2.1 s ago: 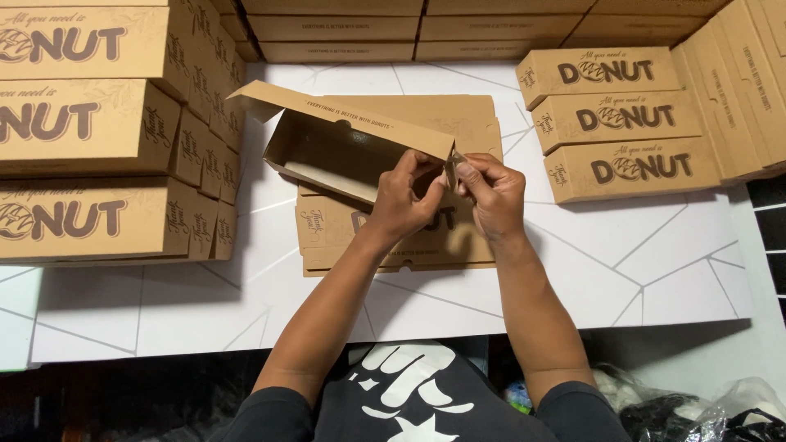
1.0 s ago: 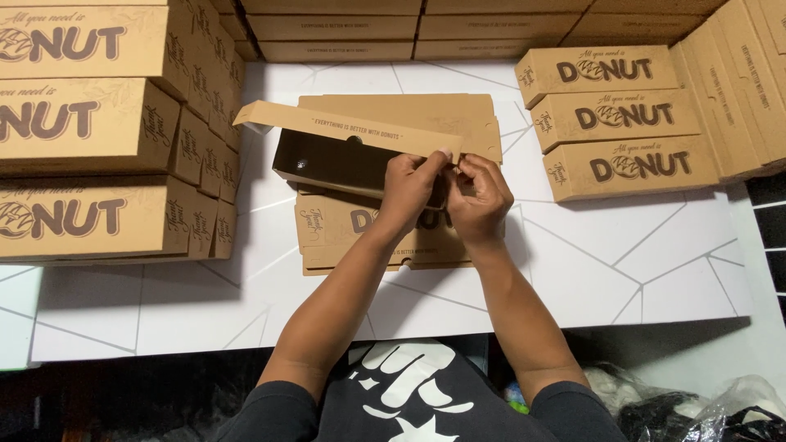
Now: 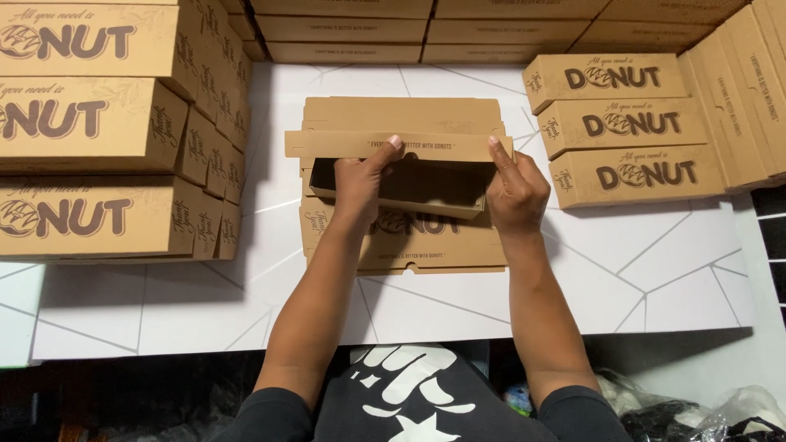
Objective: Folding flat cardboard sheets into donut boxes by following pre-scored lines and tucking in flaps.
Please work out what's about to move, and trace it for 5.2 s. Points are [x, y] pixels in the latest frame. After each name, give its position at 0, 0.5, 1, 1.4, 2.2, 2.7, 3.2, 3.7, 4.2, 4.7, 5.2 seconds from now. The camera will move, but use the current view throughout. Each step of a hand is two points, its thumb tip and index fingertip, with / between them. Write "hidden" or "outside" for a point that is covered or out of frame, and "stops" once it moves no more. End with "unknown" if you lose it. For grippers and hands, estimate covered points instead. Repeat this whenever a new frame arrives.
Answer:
brown cardboard donut box: [400, 172] [424, 174] [428, 174] [429, 170] [442, 168] stops
left hand: [408, 141]/[398, 148] [415, 152]/[412, 161] [345, 188]/[315, 151] [342, 183]/[340, 140] [341, 173]/[334, 142] [338, 162]/[343, 154] [344, 155]/[347, 146] [348, 161]/[348, 148] [353, 164]/[351, 158] stops
right hand: [509, 158]/[492, 141] [463, 151]/[433, 140] [462, 143]/[437, 130] [376, 209]/[388, 203] [361, 174]/[363, 176] [356, 169]/[357, 164] [364, 163]/[362, 158] [362, 163]/[360, 161] [366, 163]/[358, 171] [364, 171]/[367, 168] [367, 169]/[365, 171]

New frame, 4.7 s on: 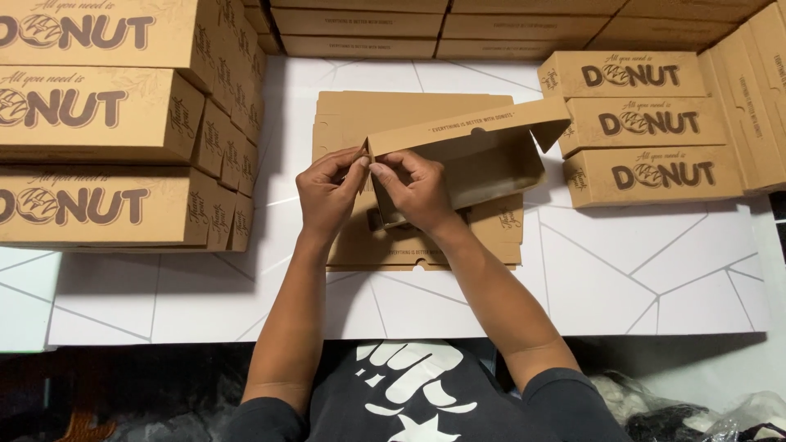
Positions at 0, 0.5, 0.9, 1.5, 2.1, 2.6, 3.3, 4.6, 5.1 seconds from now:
brown cardboard donut box: [458, 163] [459, 164] [461, 164] [459, 161] [459, 161] [461, 163] [454, 161] [429, 174] [430, 168]
left hand: [364, 160]/[364, 154] [363, 162]/[363, 154] [370, 165]/[368, 153] [366, 161]/[367, 151] [370, 161]/[368, 150] [370, 171]/[370, 151] [375, 176]/[366, 155] [328, 163]/[338, 138] [336, 167]/[341, 153]
right hand: [377, 167]/[380, 164] [381, 165]/[378, 168] [380, 164]/[379, 163] [382, 159]/[378, 167] [381, 161]/[377, 162] [383, 158]/[389, 177] [391, 171]/[398, 185] [522, 183]/[546, 133] [526, 180]/[538, 139]

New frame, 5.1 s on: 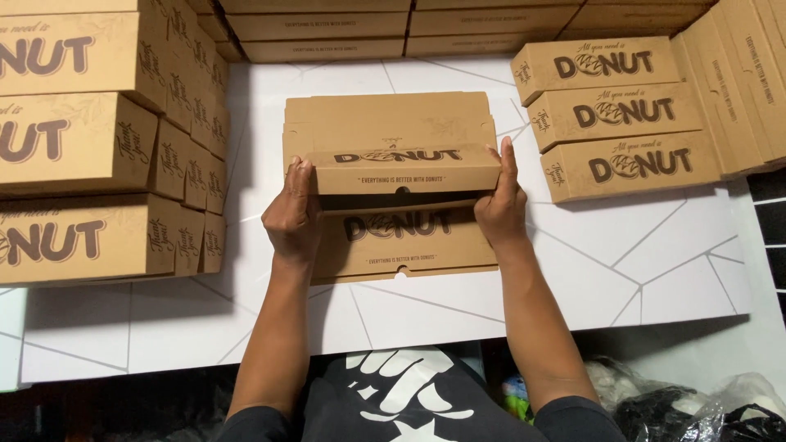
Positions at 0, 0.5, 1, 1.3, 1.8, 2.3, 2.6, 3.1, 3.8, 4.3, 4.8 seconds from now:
left hand: [306, 180]/[309, 166] [300, 188]/[301, 170] [305, 183]/[312, 165] [308, 184]/[316, 167] [301, 183]/[301, 157] [306, 183]/[316, 156] [311, 202]/[326, 175] [332, 209]/[332, 195] [395, 193]/[398, 176] [366, 192]/[375, 182] [341, 195]/[349, 189]
right hand: [501, 181]/[510, 140] [499, 183]/[497, 140] [503, 173]/[496, 135] [502, 173]/[497, 136] [504, 172]/[499, 136] [500, 187]/[492, 140] [478, 198]/[481, 151] [465, 206]/[465, 167] [412, 193]/[411, 182] [437, 191]/[438, 188] [455, 189]/[456, 188]

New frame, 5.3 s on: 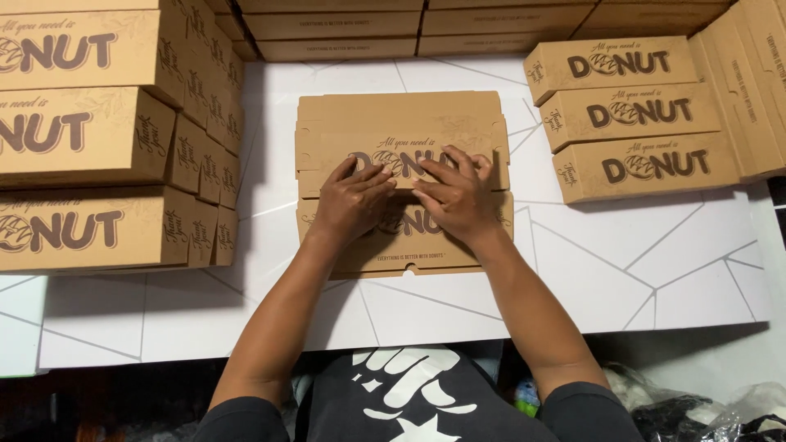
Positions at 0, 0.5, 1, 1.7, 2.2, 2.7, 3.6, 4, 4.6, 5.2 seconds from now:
left hand: [389, 190]/[394, 188] [331, 191]/[343, 189] [335, 190]/[341, 185] [366, 182]/[373, 165] [404, 164]/[404, 167] [403, 166]/[405, 170] [389, 163]/[389, 168] [410, 167]/[410, 171] [406, 166]/[406, 172] [334, 158]/[337, 164]
right hand: [416, 189]/[415, 186] [476, 189]/[477, 188] [464, 201]/[465, 174] [475, 174]/[476, 149] [415, 168]/[418, 167] [424, 168]/[426, 168] [438, 170]/[440, 170] [417, 168]/[421, 169] [419, 169]/[421, 170] [501, 170]/[503, 174]

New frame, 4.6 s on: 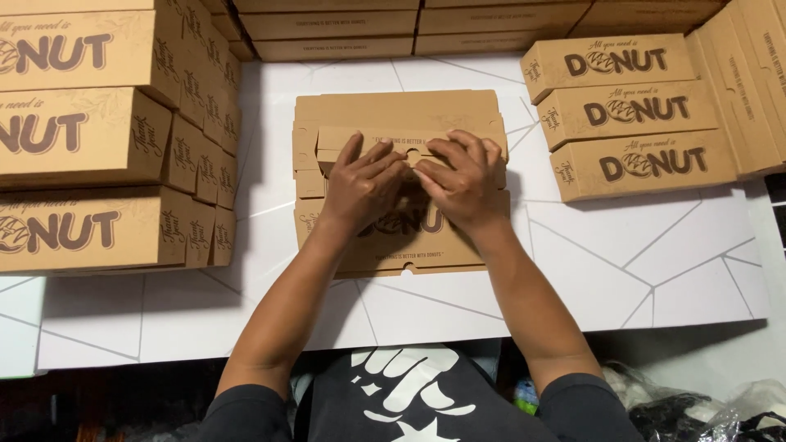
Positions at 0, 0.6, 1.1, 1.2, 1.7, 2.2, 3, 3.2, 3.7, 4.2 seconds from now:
left hand: [404, 165]/[404, 171] [332, 157]/[335, 164] [333, 158]/[337, 163] [331, 157]/[337, 161] [324, 148]/[304, 123] [351, 196]/[352, 188] [350, 194]/[352, 190] [341, 182]/[331, 157] [356, 180]/[331, 132] [349, 181]/[347, 171]
right hand: [417, 168]/[419, 169] [499, 169]/[501, 172] [470, 167]/[473, 168] [488, 169]/[489, 171] [514, 157]/[530, 135] [484, 195]/[485, 184] [486, 190]/[488, 184] [489, 185]/[502, 162] [495, 192]/[510, 127] [481, 187]/[487, 164]

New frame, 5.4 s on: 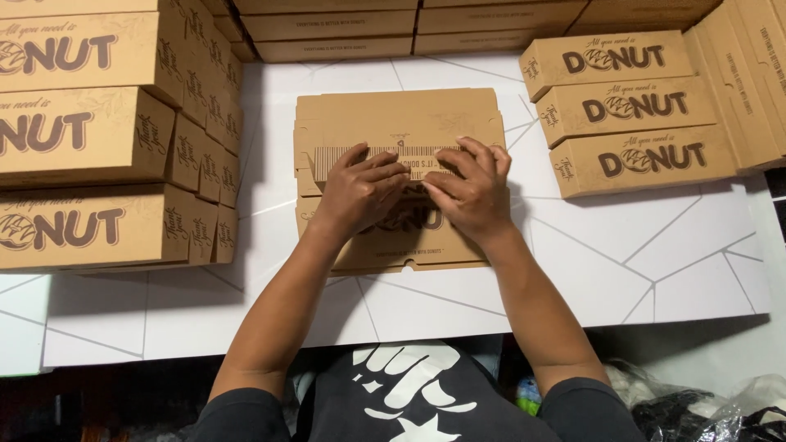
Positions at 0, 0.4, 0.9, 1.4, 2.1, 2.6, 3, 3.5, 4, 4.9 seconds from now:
brown cardboard donut box: [409, 171] [408, 171] [408, 170] [410, 171] [413, 164] [410, 166] [408, 167] [408, 168] [406, 166] [400, 156]
left hand: [406, 179]/[406, 181] [404, 180]/[405, 183] [356, 180]/[359, 181] [339, 183]/[342, 182] [345, 181]/[341, 173] [394, 195]/[399, 194] [370, 195]/[375, 192] [359, 195]/[364, 193] [337, 196]/[339, 186] [324, 129]/[301, 105]
right hand: [426, 183]/[429, 182] [430, 183]/[434, 183] [469, 179]/[474, 180] [480, 181]/[483, 182] [476, 183]/[486, 159] [415, 194]/[416, 192] [441, 193]/[443, 193] [457, 193]/[460, 193] [475, 205]/[479, 177] [481, 156]/[486, 132]

